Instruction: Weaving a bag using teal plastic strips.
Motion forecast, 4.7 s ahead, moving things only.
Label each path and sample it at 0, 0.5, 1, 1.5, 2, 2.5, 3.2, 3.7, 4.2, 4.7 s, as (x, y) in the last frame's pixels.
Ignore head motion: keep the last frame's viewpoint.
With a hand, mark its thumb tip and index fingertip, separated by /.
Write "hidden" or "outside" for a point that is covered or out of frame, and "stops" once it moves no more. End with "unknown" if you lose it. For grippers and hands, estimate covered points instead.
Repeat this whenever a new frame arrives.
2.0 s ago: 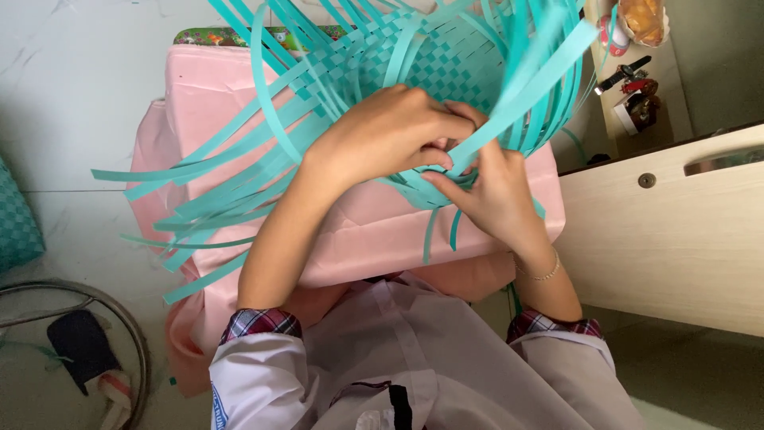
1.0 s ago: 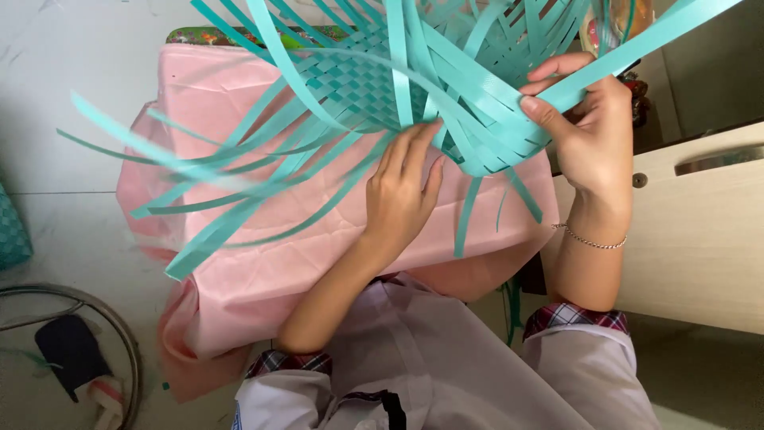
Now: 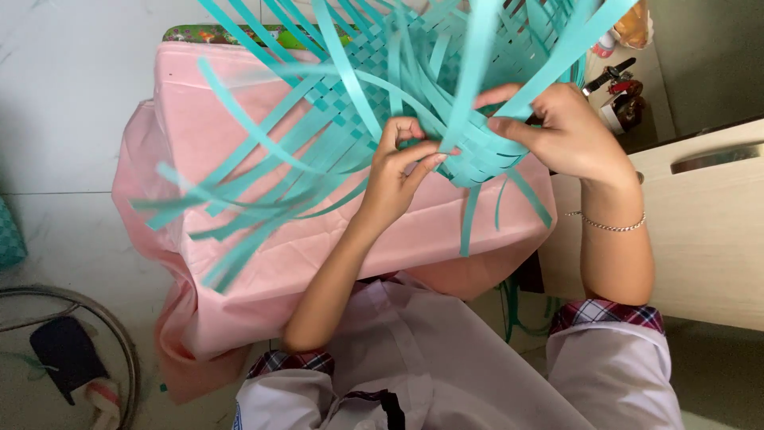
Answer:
left hand: (437, 154)/(448, 147) (432, 147)/(431, 127) (441, 150)/(441, 129) (437, 150)/(403, 115) (437, 154)/(429, 136) (446, 162)/(444, 149) (449, 162)/(438, 153) (442, 161)/(430, 159) (425, 155)/(417, 144) (439, 164)/(428, 167)
right hand: (492, 120)/(473, 108) (486, 123)/(471, 100) (462, 154)/(460, 130) (467, 148)/(471, 134) (455, 178)/(461, 179) (469, 155)/(472, 144) (475, 152)/(484, 140) (463, 160)/(465, 156) (461, 173)/(466, 174) (463, 152)/(467, 152)

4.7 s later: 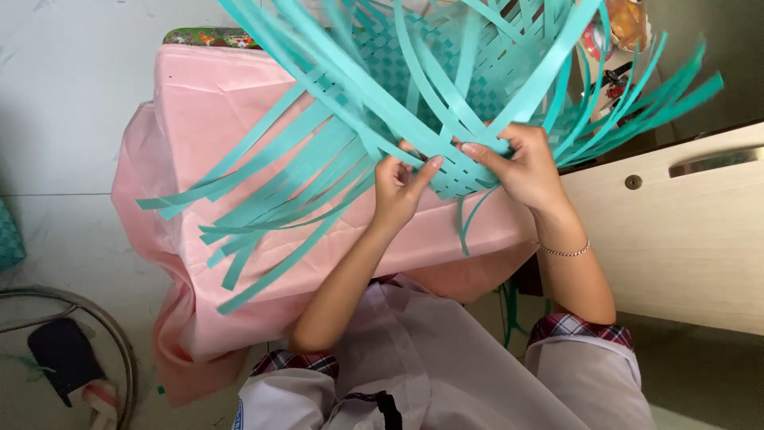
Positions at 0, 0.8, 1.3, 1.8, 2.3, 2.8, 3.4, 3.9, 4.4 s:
half-woven teal plastic strip bag: (430, 90) (433, 92) (430, 90) (430, 90) (429, 94) (434, 94) (458, 91) (498, 74) (486, 83)
left hand: (438, 164)/(427, 167) (445, 166)/(445, 163) (449, 146)/(434, 156) (435, 152)/(417, 160) (436, 168)/(432, 164) (438, 159)/(404, 139) (374, 139)/(272, 98) (546, 184)/(553, 108) (570, 193)/(523, 175)
right hand: (462, 152)/(466, 152) (475, 132)/(485, 140) (459, 155)/(459, 148) (461, 165)/(447, 159) (479, 144)/(495, 138) (495, 144)/(511, 139) (495, 140)/(554, 126) (521, 153)/(631, 123) (477, 188)/(520, 157)

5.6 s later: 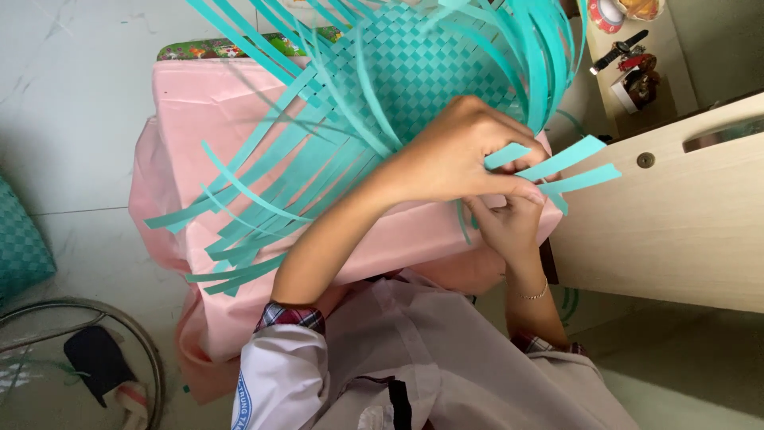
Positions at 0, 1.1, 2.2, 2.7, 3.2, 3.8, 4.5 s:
half-woven teal plastic strip bag: (424, 84) (413, 68) (417, 84) stops
left hand: (551, 198)/(504, 176) (455, 147)/(450, 154) (403, 153)/(414, 151) (421, 182)/(433, 161) (422, 172)/(427, 160) (424, 172)/(426, 165) (426, 171)/(430, 157)
right hand: (463, 189)/(475, 179) (438, 182)/(454, 188) (484, 163)/(492, 161) (475, 158)/(490, 157) (503, 163)/(516, 163) (472, 163)/(499, 140) (474, 215)/(468, 214)

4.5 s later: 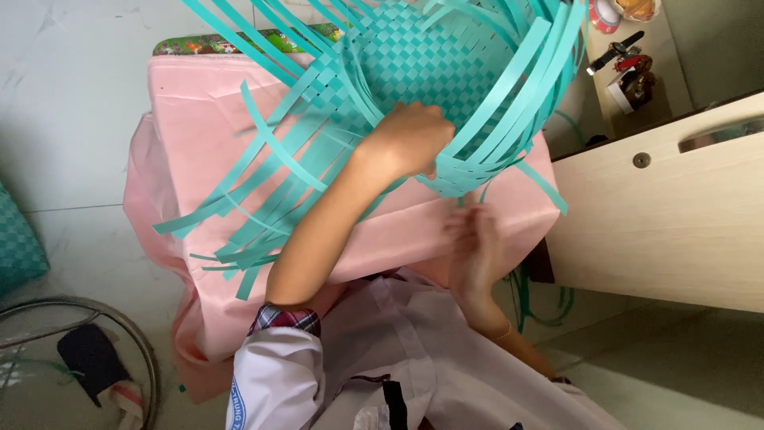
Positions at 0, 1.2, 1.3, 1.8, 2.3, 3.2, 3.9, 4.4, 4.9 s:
left hand: (427, 169)/(430, 155) (429, 172)/(423, 157) (431, 171)/(424, 157) (445, 159)/(432, 149) (449, 156)/(429, 147) (447, 156)/(441, 147) (448, 169)/(424, 142) (429, 161)/(429, 142) (435, 166)/(443, 142)
right hand: (474, 213)/(469, 213) (451, 210)/(441, 225) (465, 195)/(468, 195) (432, 165)/(513, 163) (453, 164)/(509, 159) (461, 162)/(508, 147) (467, 125)/(513, 72) (475, 128)/(481, 123) (509, 88)/(506, 76)

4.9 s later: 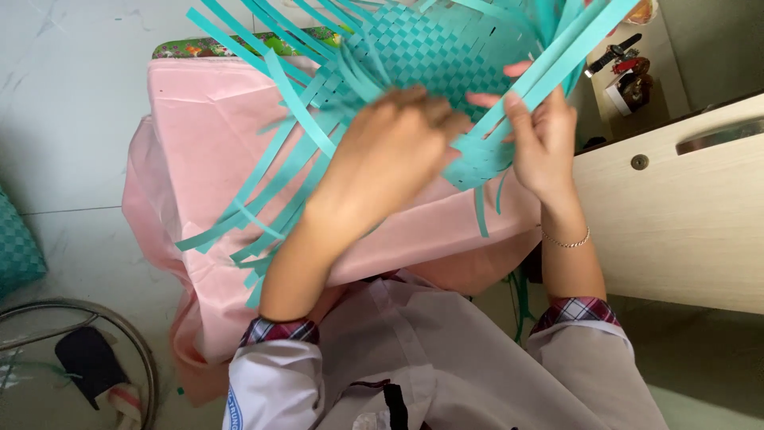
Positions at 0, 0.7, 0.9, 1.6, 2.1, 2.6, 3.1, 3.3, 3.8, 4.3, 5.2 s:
left hand: (437, 167)/(445, 143) (429, 137)/(425, 117) (440, 119)/(445, 112) (429, 147)/(435, 131) (437, 153)/(433, 150) (434, 153)/(424, 146) (435, 141)/(428, 131) (420, 126)/(422, 124) (450, 149)/(458, 134) (444, 145)/(435, 144) (451, 143)/(443, 134)
right hand: (510, 90)/(508, 78) (575, 49)/(570, 42) (568, 44)/(561, 39) (530, 68)/(528, 57) (440, 155)/(463, 62) (448, 150)/(469, 144) (471, 138)/(505, 151) (470, 143)/(504, 158) (471, 129)/(497, 144) (479, 125)/(490, 125) (473, 138)/(489, 145)

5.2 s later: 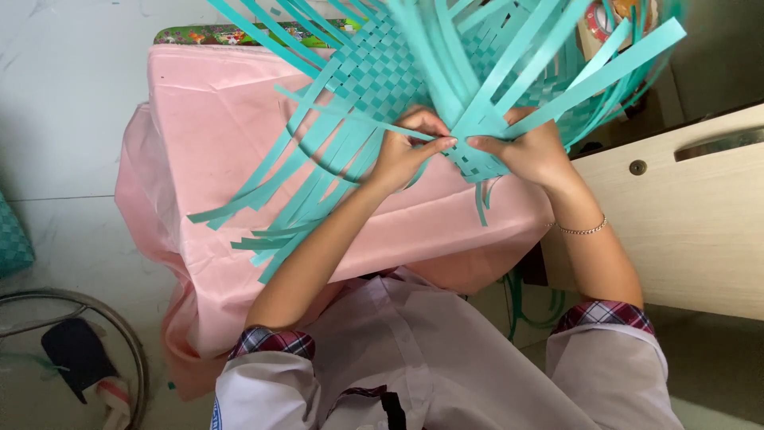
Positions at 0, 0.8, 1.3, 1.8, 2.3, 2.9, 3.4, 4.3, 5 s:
left hand: (457, 142)/(450, 132) (446, 138)/(427, 119) (448, 134)/(445, 130) (454, 151)/(451, 141) (461, 155)/(462, 144) (454, 141)/(448, 124) (449, 138)/(440, 131) (457, 138)/(455, 127) (462, 143)/(454, 113)
right hand: (478, 138)/(494, 145) (470, 154)/(487, 163) (465, 164)/(474, 170) (471, 140)/(488, 145) (490, 118)/(503, 132) (472, 140)/(488, 140) (468, 157)/(474, 153) (479, 128)/(480, 123) (474, 151)/(477, 138)

